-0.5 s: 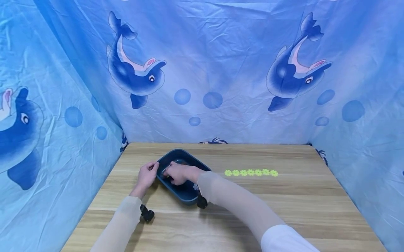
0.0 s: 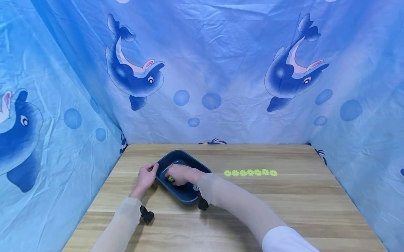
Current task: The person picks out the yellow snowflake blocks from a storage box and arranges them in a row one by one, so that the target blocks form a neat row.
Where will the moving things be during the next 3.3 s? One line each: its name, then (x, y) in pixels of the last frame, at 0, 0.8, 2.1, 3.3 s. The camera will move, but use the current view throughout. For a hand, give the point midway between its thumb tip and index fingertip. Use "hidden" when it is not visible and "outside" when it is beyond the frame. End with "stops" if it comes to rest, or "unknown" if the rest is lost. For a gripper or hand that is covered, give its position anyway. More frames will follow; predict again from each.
yellow snowflake block: (171, 179) (178, 170) (231, 142) (266, 156)
right hand: (164, 182) (172, 174) (225, 145) (261, 158)

